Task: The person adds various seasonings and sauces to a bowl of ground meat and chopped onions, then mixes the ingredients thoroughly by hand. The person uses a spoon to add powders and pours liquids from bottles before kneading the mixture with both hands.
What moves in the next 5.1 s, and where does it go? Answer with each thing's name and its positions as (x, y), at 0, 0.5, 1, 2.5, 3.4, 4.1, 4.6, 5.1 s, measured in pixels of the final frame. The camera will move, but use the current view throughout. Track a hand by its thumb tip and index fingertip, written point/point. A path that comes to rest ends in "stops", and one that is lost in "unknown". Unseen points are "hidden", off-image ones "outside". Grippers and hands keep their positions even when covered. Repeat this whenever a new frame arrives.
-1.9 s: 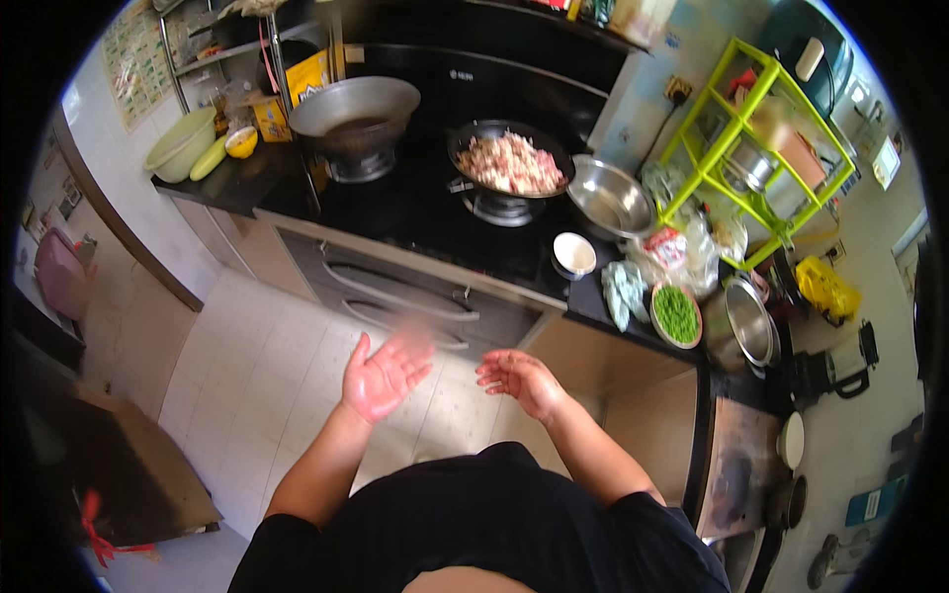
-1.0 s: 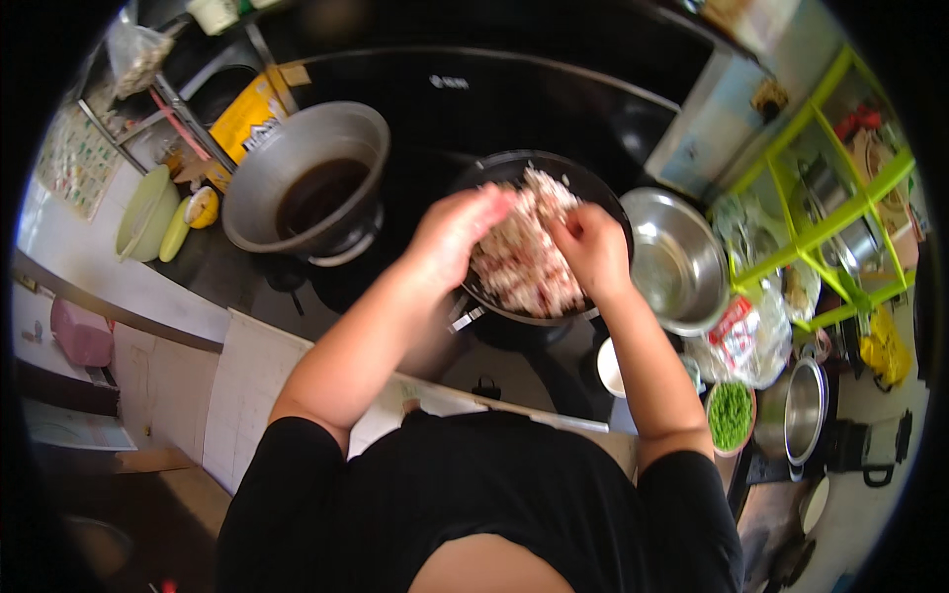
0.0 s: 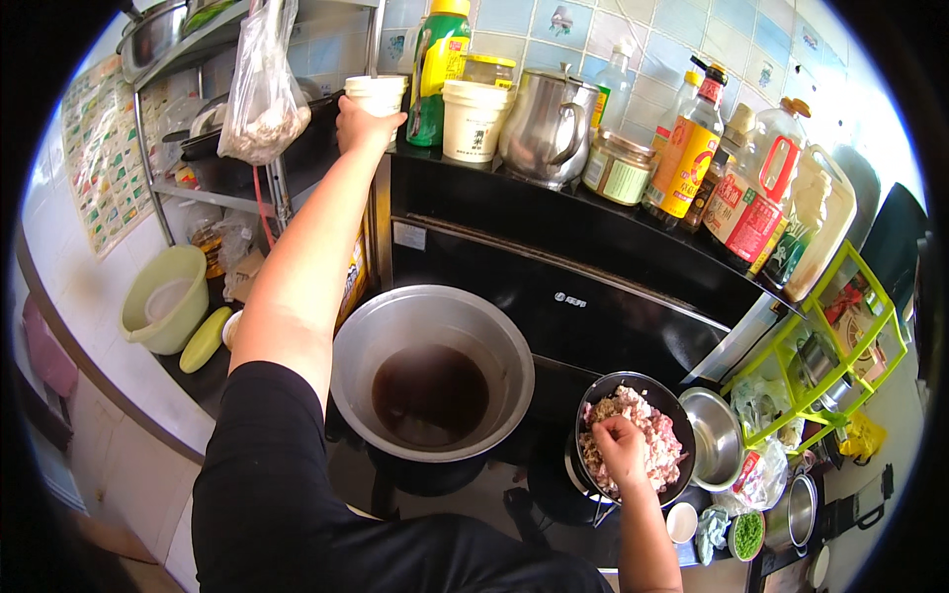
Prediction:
small cream tub of yellow powder: (375, 98) (413, 123) (642, 474) (667, 429) (643, 437) (644, 437) (653, 433) (645, 421)
small metal spoon: hidden (396, 76) (622, 448) (651, 479) (667, 454) (641, 444) (645, 443) (684, 425)
left hand: (400, 117)/(353, 103) (424, 142)/(394, 104) (594, 500)/(605, 439) (623, 454)/(627, 402) (607, 464)/(614, 414) (611, 465)/(620, 413) (616, 456)/(633, 404) (607, 440)/(624, 391)
right hand: (596, 427)/(599, 429) (594, 439)/(590, 445) (656, 450)/(643, 455) (677, 433)/(670, 440) (691, 461)/(685, 457) (659, 454)/(656, 451) (655, 448)/(648, 448) (697, 437)/(694, 431)

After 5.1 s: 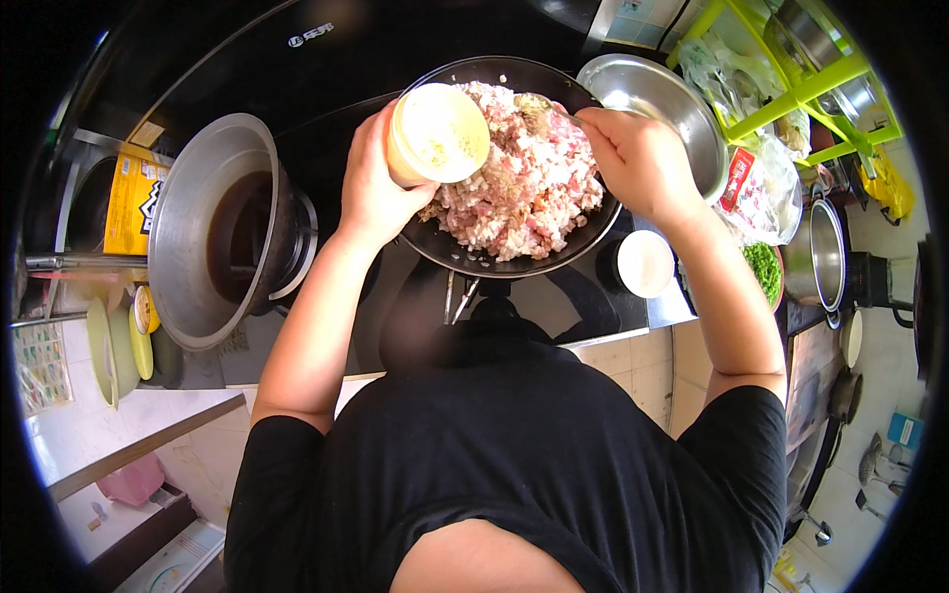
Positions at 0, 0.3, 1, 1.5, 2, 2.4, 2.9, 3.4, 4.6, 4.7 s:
small cream tub of yellow powder: (437, 135) (470, 141) (461, 131) (435, 118) (448, 132) (183, 163) hidden hidden hidden hidden
cream tub of white powder: hidden hidden hidden hidden hidden hidden hidden hidden (288, 266) (313, 265)
small metal spoon: (552, 113) (488, 145) (505, 141) (538, 118) (492, 133) (191, 98) hidden hidden hidden hidden
left hand: (432, 179)/(397, 102) (457, 185)/(432, 102) (446, 176)/(421, 93) (437, 163)/(395, 89) (477, 196)/(420, 104) (218, 204)/(160, 157) unknown
right hand: (588, 130)/(581, 119) (525, 154)/(526, 155) (545, 147)/(538, 147) (580, 127)/(571, 128) (522, 109)/(518, 77) (477, 133)/(482, 126) (324, 227)/(325, 217) (340, 252)/(342, 242) (358, 213)/(394, 245) (370, 221)/(412, 249)

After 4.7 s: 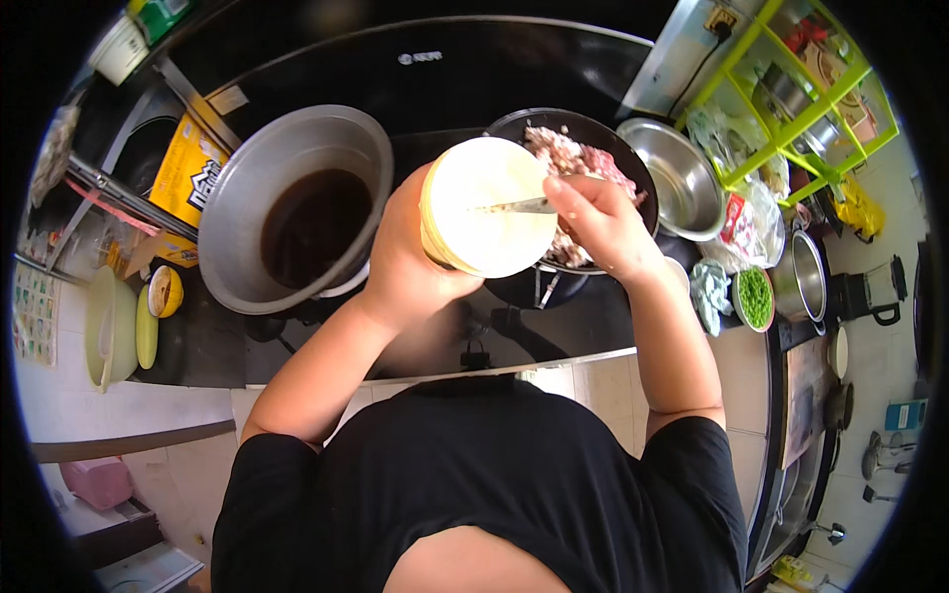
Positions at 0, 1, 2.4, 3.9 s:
cream tub of white powder: (486, 208) (573, 186) (510, 139) (542, 145)
metal seasoning spoon: (517, 206) (590, 179) (592, 171) (591, 159)
left hand: (484, 256)/(460, 168) (561, 218)/(560, 149) (503, 172)/(490, 112) (531, 179)/(519, 117)
right hand: (551, 179)/(552, 217) (616, 198)/(621, 197) (619, 174)/(622, 176) (607, 156)/(600, 161)

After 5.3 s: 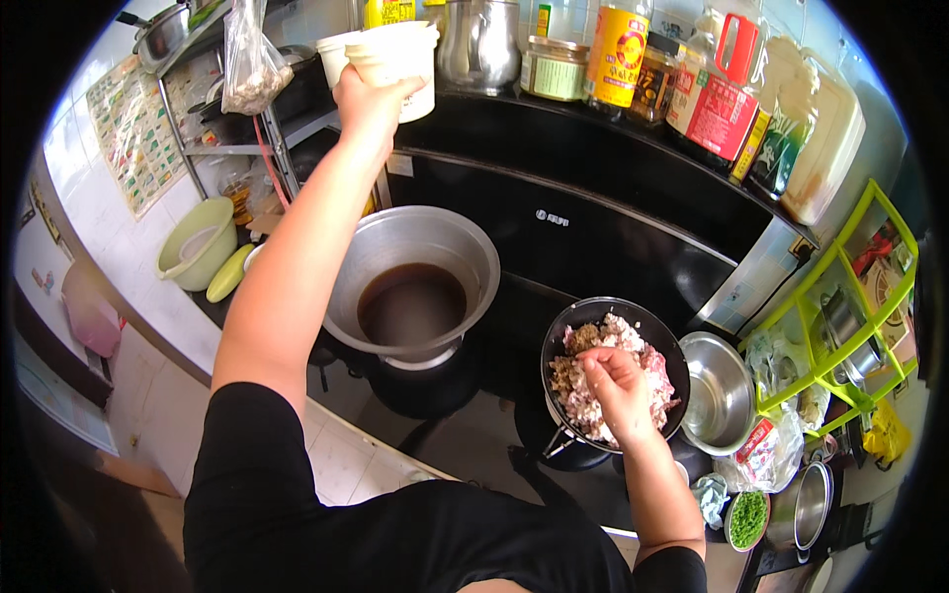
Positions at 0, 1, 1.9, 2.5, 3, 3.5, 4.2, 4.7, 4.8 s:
cream tub of white powder: (396, 68) (415, 52) stops
green oyster sauce bottle with yellow cap: (390, 12) (391, 21) (342, 20) (390, 265) (558, 378) (623, 398) (698, 338) (701, 326) (698, 325)
left hand: (423, 82)/(395, 61) outside outside (458, 308)/(441, 208) (550, 368)/(552, 294) (626, 308)/(632, 321) (642, 375)/(653, 336) (671, 357)/(681, 316) (671, 355)/(678, 314)
right hand: (587, 364)/(583, 360) (508, 346)/(501, 350) (501, 354)/(494, 360) (470, 281)/(478, 183) (619, 341)/(612, 296) (639, 372)/(642, 338) (669, 361)/(688, 316) (677, 360)/(701, 320) (677, 360)/(697, 320)

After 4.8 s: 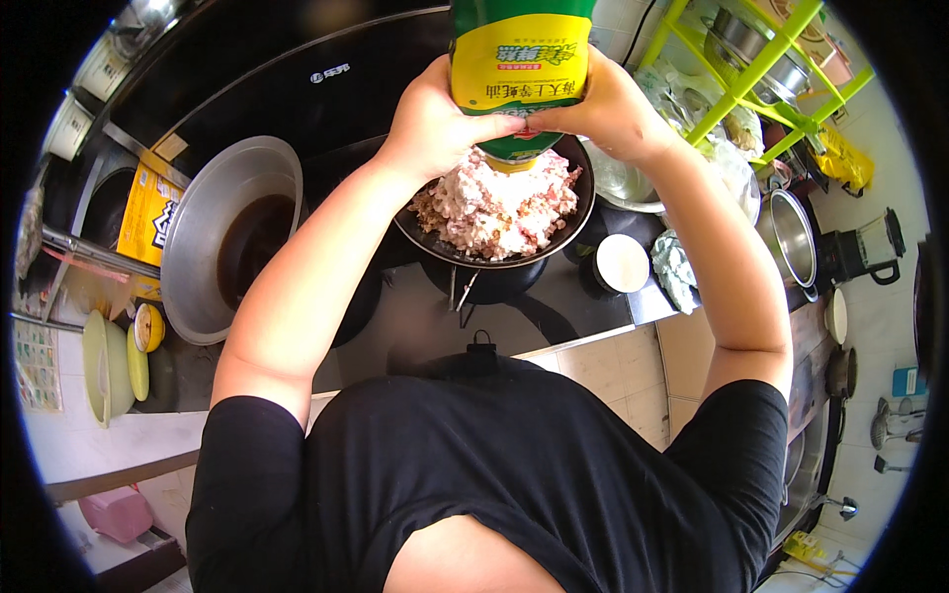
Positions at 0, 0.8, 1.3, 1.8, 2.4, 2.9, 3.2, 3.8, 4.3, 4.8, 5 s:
green oyster sauce bottle with yellow cap: (519, 62) (492, 19) (531, 40) (496, 36) (426, 173) (302, 185) (127, 182) hidden hidden hidden hidden
left hand: (519, 122)/(501, 73) (496, 73)/(479, 24) (539, 111)/(521, 49) (497, 111)/(471, 43) (380, 170)/(442, 135) (296, 238)/(271, 147) (131, 234)/(98, 178) unknown
right hand: (532, 124)/(535, 67) (506, 64)/(508, 18) (548, 101)/(551, 38) (508, 98)/(516, 27) (479, 156)/(431, 141) (377, 62)/(285, 13) (283, 52)/outside (331, 163)/(312, 133) unknown

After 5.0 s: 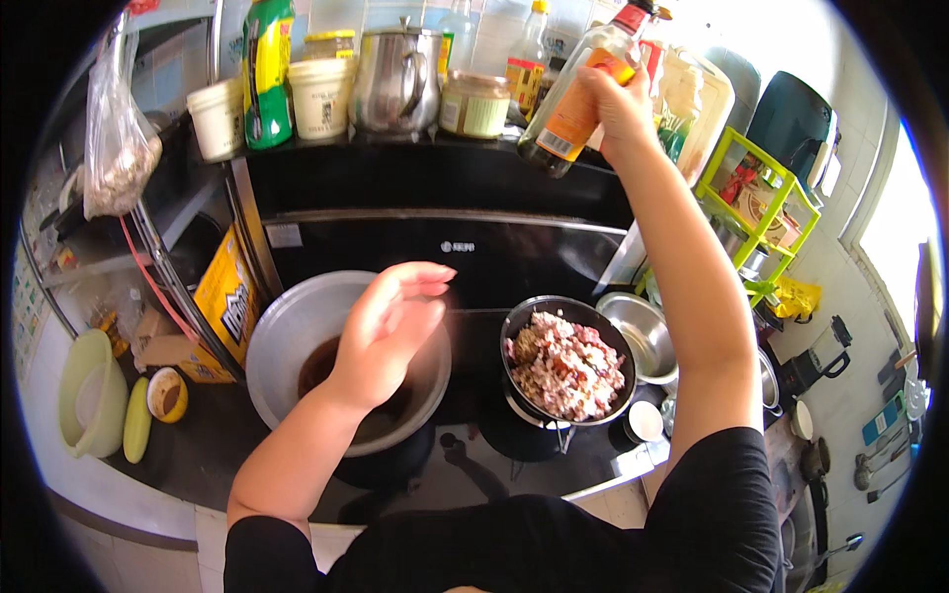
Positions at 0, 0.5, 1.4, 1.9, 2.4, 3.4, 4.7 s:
glass soy sauce bottle with orange label: (584, 92) (612, 312) (508, 362) (540, 337) (581, 272) (636, 270) (613, 271)
left hand: (442, 311)/(450, 272) (589, 395)/(588, 352) (487, 375)/(477, 357) (549, 303)/(527, 297) (613, 231)/(590, 211) (657, 247)/(669, 213) (632, 245)/(646, 213)
right hand: (584, 71)/(616, 54) (651, 295)/(619, 284) (648, 351)/(631, 352) (644, 356)/(629, 357) (648, 362)/(634, 361) (639, 364)/(625, 365) (633, 363)/(619, 365)

